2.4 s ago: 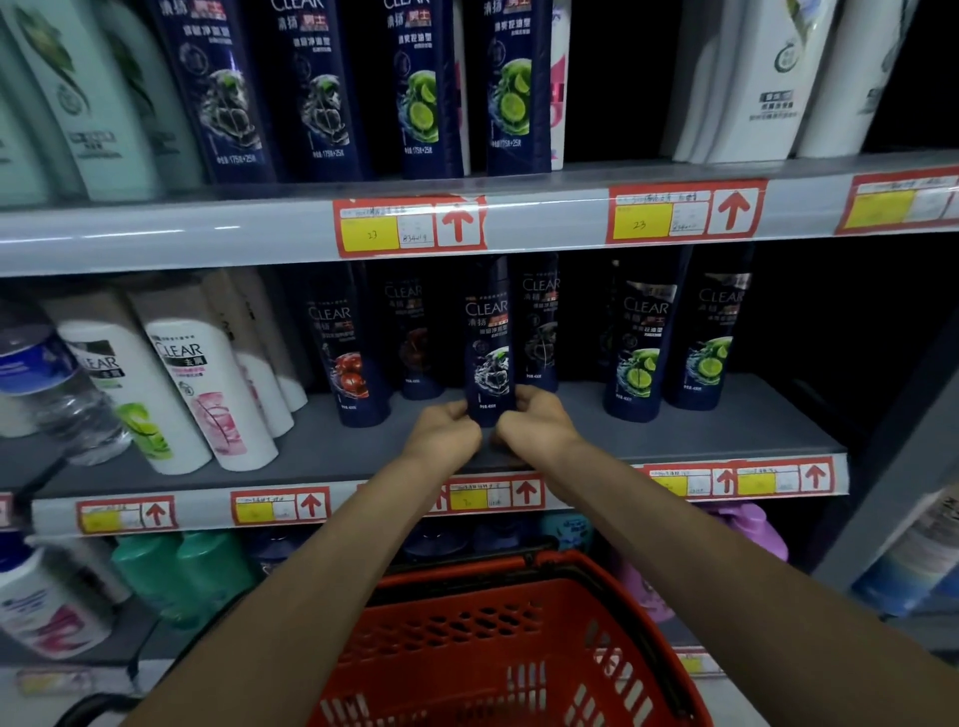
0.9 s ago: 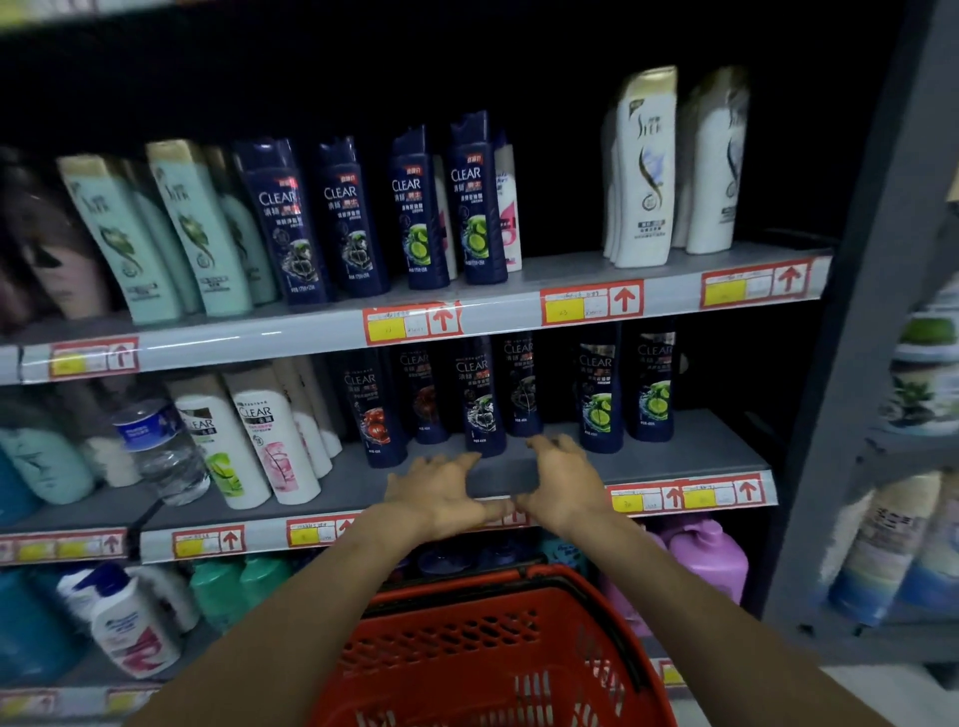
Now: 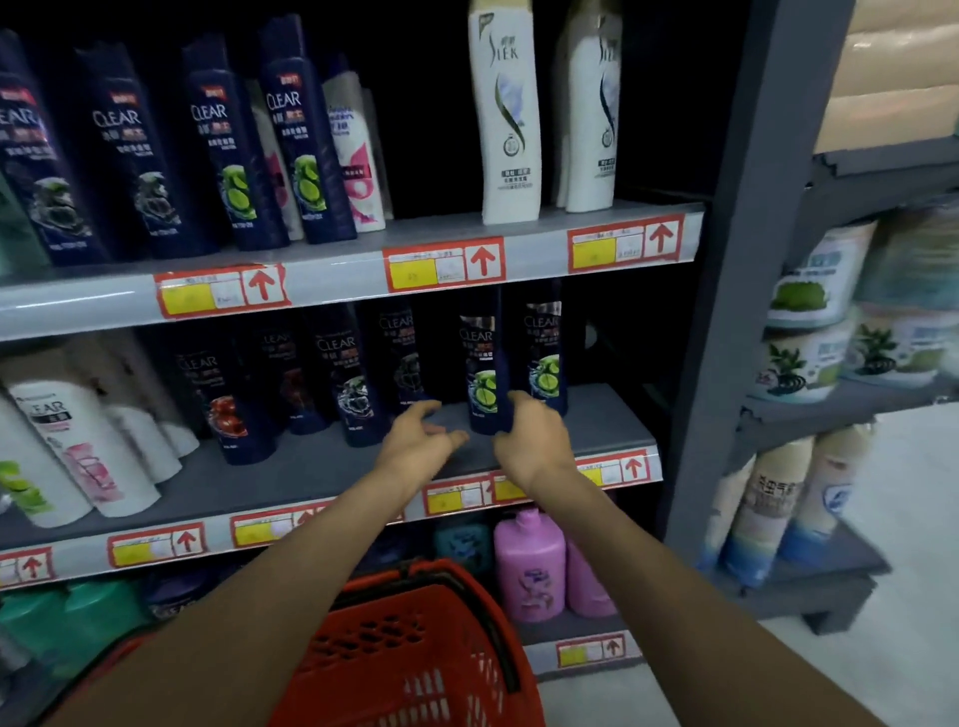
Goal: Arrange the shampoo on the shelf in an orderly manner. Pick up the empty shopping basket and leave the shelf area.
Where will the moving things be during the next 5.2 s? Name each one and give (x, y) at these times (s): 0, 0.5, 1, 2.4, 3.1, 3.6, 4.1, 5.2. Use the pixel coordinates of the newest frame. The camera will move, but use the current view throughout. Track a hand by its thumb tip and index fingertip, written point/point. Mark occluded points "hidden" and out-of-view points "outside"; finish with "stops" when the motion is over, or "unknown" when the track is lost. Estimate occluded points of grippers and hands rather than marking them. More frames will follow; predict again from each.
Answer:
dark blue CLEAR shampoo bottle with lime graphic: (482, 367) (483, 361) (482, 355) (478, 353) (478, 352) (477, 351) (462, 361) (462, 361)
dark blue CLEAR shampoo bottle with lime graphic: (544, 352) (544, 352) (544, 352) (539, 348) (526, 345) (526, 345) (510, 355) (510, 355)
left hand: (464, 437)/(437, 411) (483, 435)/(465, 391) (476, 442)/(460, 394) (478, 404)/(450, 396) (472, 399)/(461, 402) (476, 401)/(462, 402) (406, 460)/(396, 407) outside/(10, 682)
right hand: (511, 440)/(506, 408) (503, 436)/(500, 404) (483, 434)/(489, 398) (545, 399)/(567, 376) (528, 392)/(556, 375) (530, 401)/(553, 381) (488, 444)/(525, 391) outside/(424, 570)

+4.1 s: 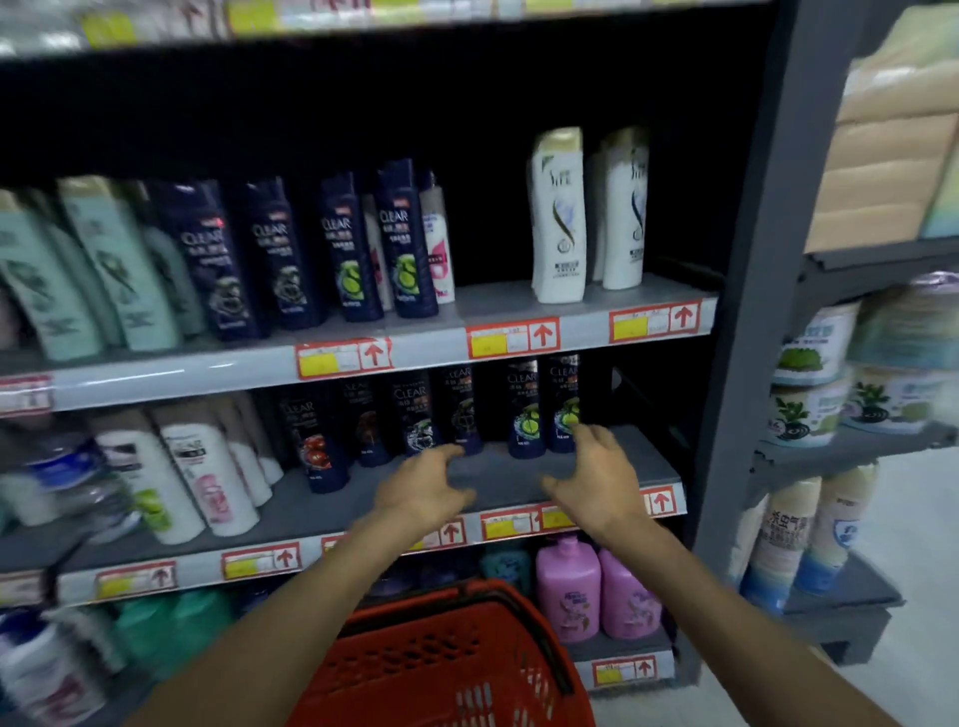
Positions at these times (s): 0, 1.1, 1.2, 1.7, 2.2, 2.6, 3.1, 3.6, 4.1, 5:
red plastic shopping basket: (435, 675) (435, 675) (435, 675) outside outside outside outside outside hidden hidden
left hand: (473, 491)/(459, 445) outside/(170, 668) outside/(164, 696) outside outside outside/(165, 677) (427, 433)/(439, 359) outside unknown
right hand: (542, 480)/(570, 433) outside/(491, 586) outside/(512, 614) (566, 717)/(581, 677) (586, 719)/(597, 702) (676, 689)/(690, 678) unknown

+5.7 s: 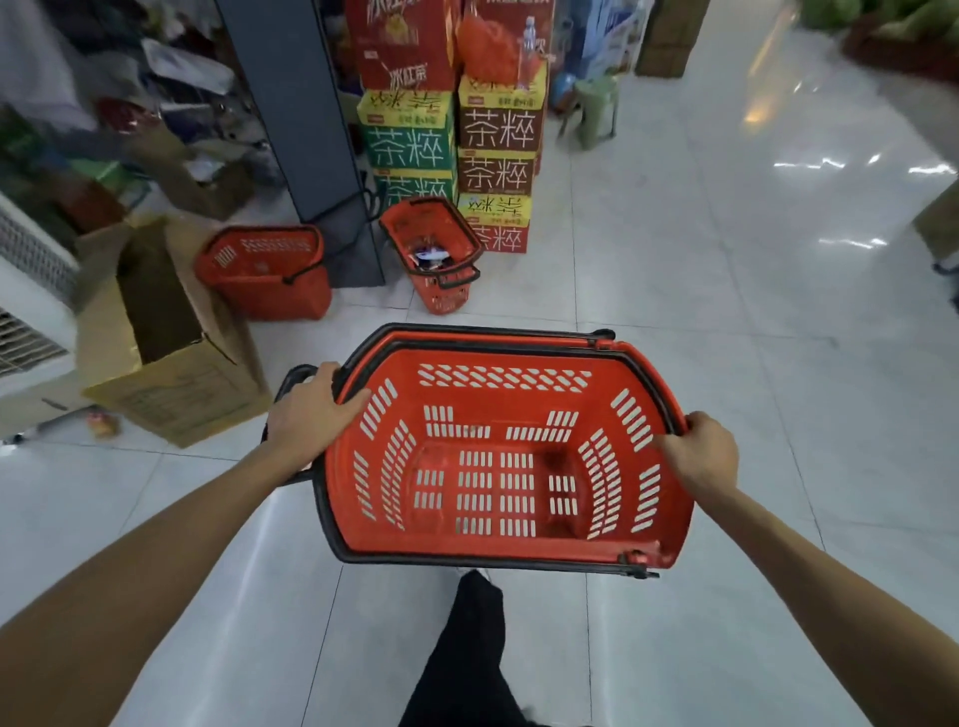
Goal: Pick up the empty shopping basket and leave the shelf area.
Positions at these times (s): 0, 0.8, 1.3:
red plastic shopping basket: (502, 450) (514, 238) (550, 210)
left hand: (375, 383)/(341, 371) (429, 214)/(409, 204) (484, 186)/(458, 173)
right hand: (658, 440)/(671, 435) (599, 226)/(614, 228) (633, 210)/(644, 218)

